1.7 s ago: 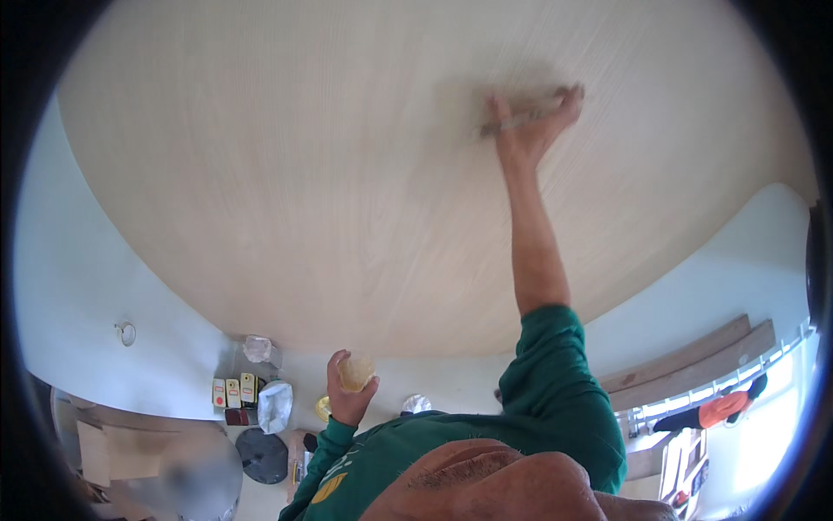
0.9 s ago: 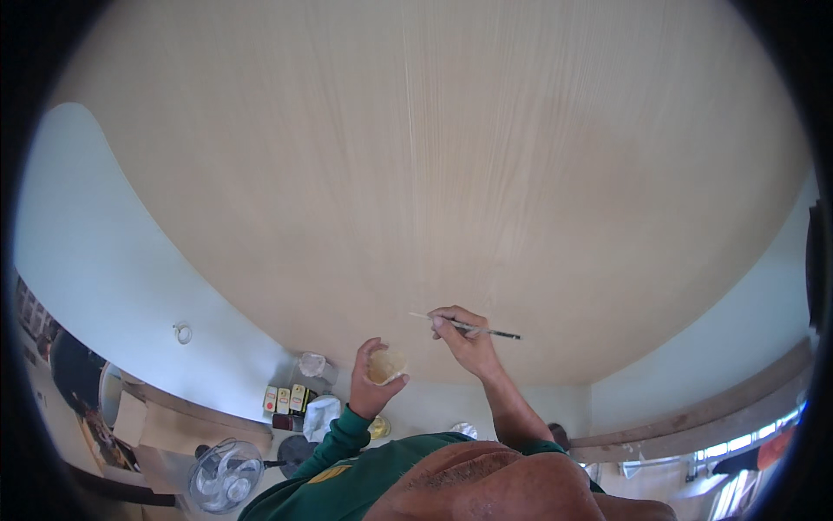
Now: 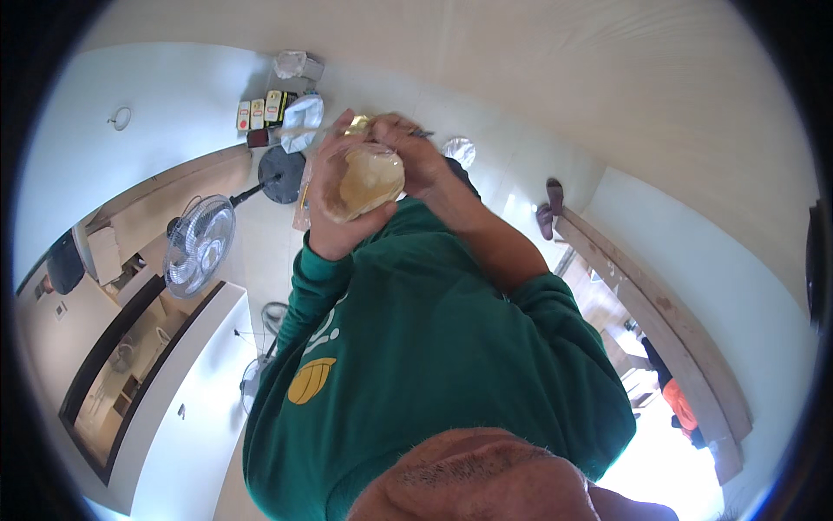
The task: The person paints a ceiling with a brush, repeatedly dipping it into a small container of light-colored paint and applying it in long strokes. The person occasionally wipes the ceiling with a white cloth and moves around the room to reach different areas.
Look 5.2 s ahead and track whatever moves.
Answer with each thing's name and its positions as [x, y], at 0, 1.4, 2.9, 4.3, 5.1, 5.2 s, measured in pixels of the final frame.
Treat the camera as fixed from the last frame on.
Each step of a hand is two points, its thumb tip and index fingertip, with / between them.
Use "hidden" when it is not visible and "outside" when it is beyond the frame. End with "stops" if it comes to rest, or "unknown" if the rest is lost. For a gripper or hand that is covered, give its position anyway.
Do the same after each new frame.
small clear plastic cup of paint: [364, 182] [360, 176] [318, 146] [236, 193] [239, 182] [240, 182]
thin long-handled paintbrush: [397, 130] [352, 170] hidden hidden hidden hidden
crumpled white cloth: [458, 151] [468, 151] [434, 155] hidden hidden hidden
left hand: [392, 204]/[359, 134] [373, 182]/[352, 168] [344, 153]/[302, 127] [261, 203]/[222, 164] [264, 191]/[223, 156] [265, 193]/[224, 156]
right hand: [384, 122]/[369, 123] [465, 144]/[478, 145] [440, 126]/[442, 129] unknown

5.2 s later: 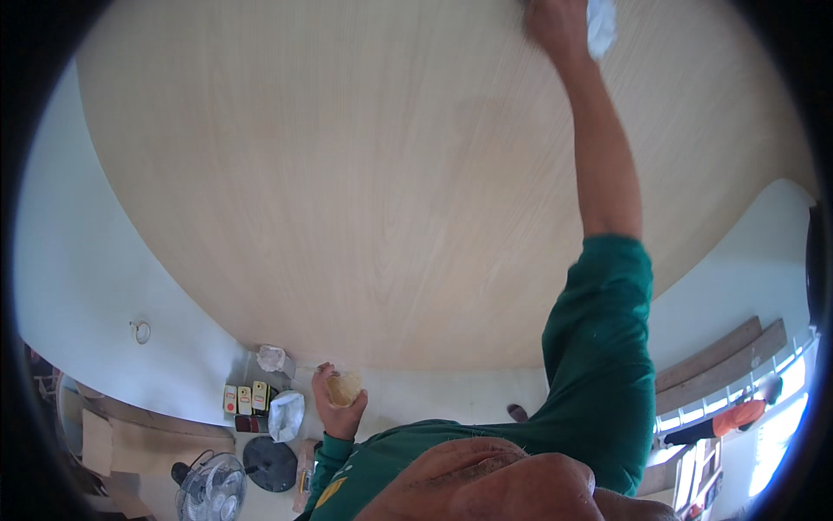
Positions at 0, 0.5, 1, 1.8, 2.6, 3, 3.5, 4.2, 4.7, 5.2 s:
small clear plastic cup of paint: [344, 388] [348, 380] [346, 383] [348, 381] [351, 383] [349, 387] [352, 377] [391, 390] [391, 398] [388, 391]
thin long-handled paintbrush: hidden hidden hidden hidden hidden hidden [343, 354] [395, 360] [405, 338] [389, 359]
crumpled white cloth: [597, 26] [617, 17] [636, 9] hidden [561, 22] [540, 138] [410, 355] [418, 389] [430, 382] [427, 393]
left hand: [363, 395]/[333, 369] [367, 389]/[337, 360] [365, 392]/[337, 364] [369, 390]/[340, 363] [368, 393]/[338, 365] [367, 394]/[335, 367] [369, 390]/[348, 352] [403, 416]/[398, 363] [402, 422]/[406, 377] [403, 414]/[398, 363]
right hand: [536, 21]/[518, 1] [559, 21]/[550, 8] [566, 4]/outside [520, 46]/[518, 39] outside [501, 127]/[494, 119] [394, 348]/[389, 325] [398, 384]/[399, 365] [421, 337]/[408, 335] [403, 367]/[399, 362]

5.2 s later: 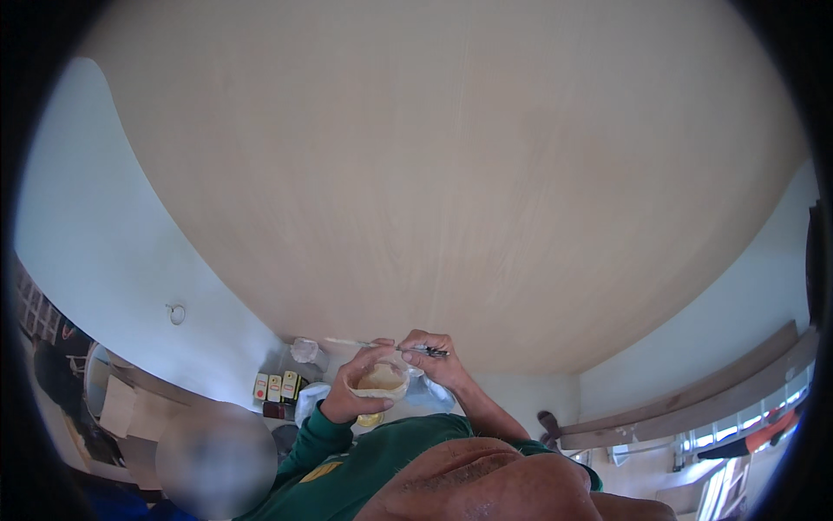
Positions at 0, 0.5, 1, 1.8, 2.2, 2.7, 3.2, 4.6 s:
small clear plastic cup of paint: [379, 379] [355, 370] [366, 371] [370, 373] [372, 367] [369, 355] [372, 358] [379, 361]
thin long-handled paintbrush: [387, 346] [351, 337] [361, 343] [359, 347] [363, 340] [374, 328] [393, 336] [441, 335]
crumpled white cloth: [427, 388] [600, 99] [564, 12] outside [547, 87] [443, 347] [414, 338] [365, 305]
left hand: [392, 406]/[393, 350] [373, 392]/[363, 342] [380, 391]/[369, 346] [382, 389]/[369, 351] [384, 384]/[370, 344] [378, 382]/[381, 331] [374, 390]/[395, 337] [394, 376]/[371, 330]
right hand: [403, 358]/[400, 351] [576, 55]/[606, 62] [514, 11]/outside outside [500, 84]/[488, 68] [401, 361]/[402, 320] [403, 366]/[399, 345] [475, 324]/[452, 329]

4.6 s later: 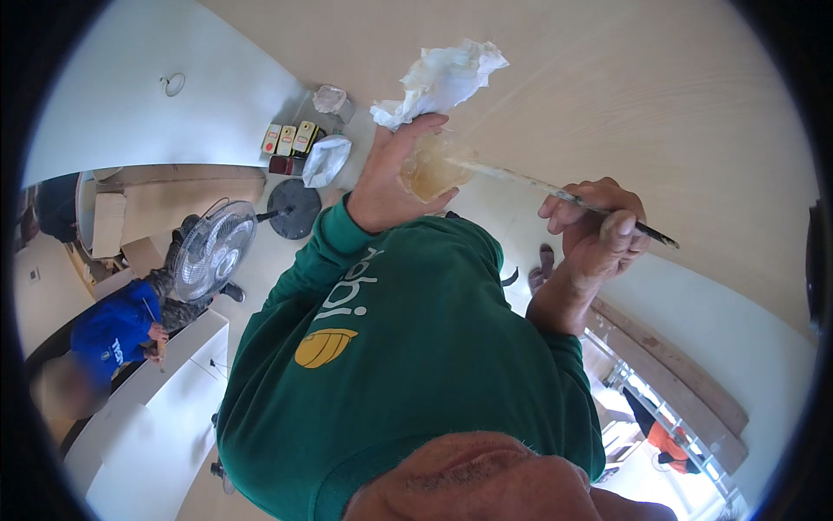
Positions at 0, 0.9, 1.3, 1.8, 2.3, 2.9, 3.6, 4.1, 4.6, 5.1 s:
small clear plastic cup of paint: [436, 165] [427, 171] [429, 165] [429, 158] [425, 151] [427, 145] [434, 151] stops
thin long-handled paintbrush: [562, 195] [492, 165] [520, 164] [547, 169] [534, 170] [759, 143] hidden hidden hidden hidden
crumpled white cloth: [440, 81] [428, 110] [432, 99] [427, 95] [435, 93] [433, 92] [432, 103] stops
left hand: [448, 191]/[439, 119] [435, 191]/[433, 136] [435, 185]/[432, 129] [435, 180]/[427, 126] [438, 172]/[428, 120] [441, 167]/[426, 117] [452, 171]/[429, 127] [456, 175]/[434, 131] [454, 179]/[432, 131] [450, 178]/[430, 130]
right hand: [619, 220]/[578, 194] [464, 164]/[468, 161] [486, 156]/[489, 158] [532, 158]/[525, 161] [521, 162]/[515, 162] [741, 95]/[734, 96] unknown

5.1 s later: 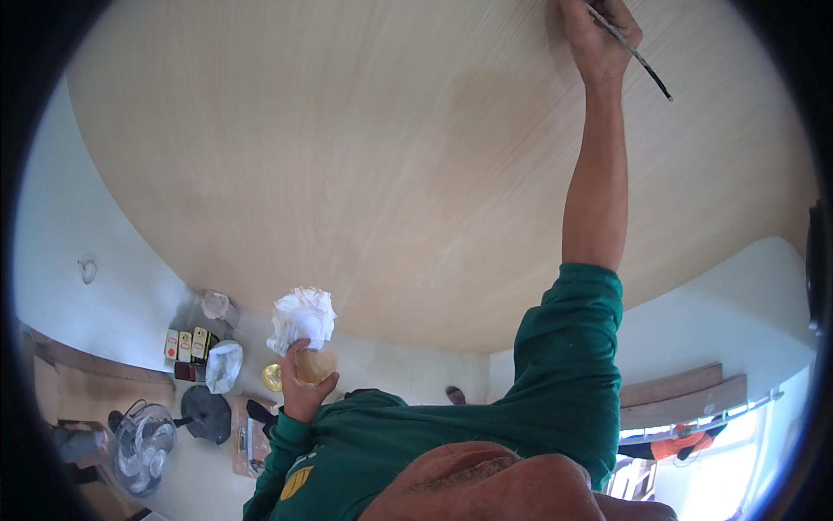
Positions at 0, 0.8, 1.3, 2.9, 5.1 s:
thin long-handled paintbrush: [617, 35] [602, 24] [606, 16] [588, 46] hidden
right hand: [592, 2]/[589, 5] outside outside [549, 15]/[554, 16] unknown

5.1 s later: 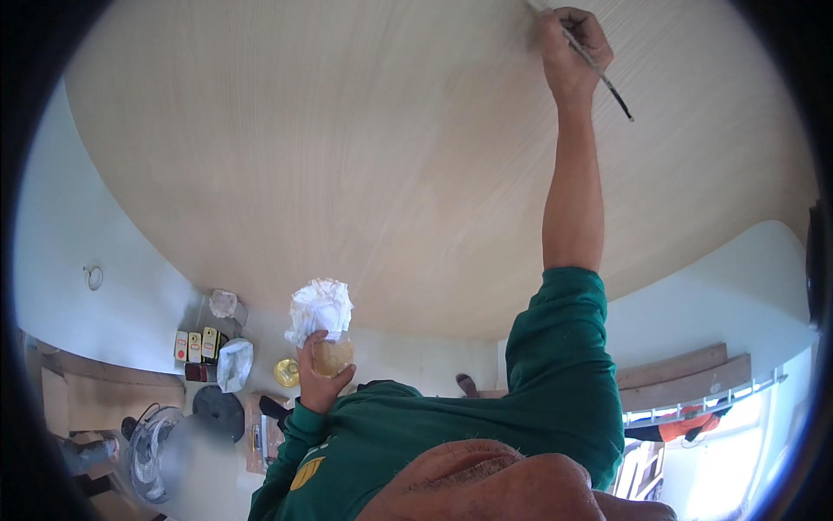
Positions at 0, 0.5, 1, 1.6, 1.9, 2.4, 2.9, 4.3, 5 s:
small clear plastic cup of paint: [333, 356] [332, 357] [331, 356] [332, 358] [332, 356] [332, 356] [331, 357] [334, 367] [331, 374]
thin long-handled paintbrush: hidden [562, 64] [559, 63] [557, 58] [568, 90] outside [538, 70] [395, 331] [523, 38]
crumpled white cloth: [320, 310] [321, 310] [320, 311] [322, 311] [321, 310] [319, 309] [320, 309] [346, 315] [560, 42]
left hand: [351, 368]/[324, 334] [350, 370]/[323, 333] [350, 369]/[322, 333] [352, 369]/[324, 334] [351, 369]/[324, 333] [353, 369]/[325, 334] [352, 371]/[323, 334] [346, 391]/[338, 347] [349, 394]/[334, 350]

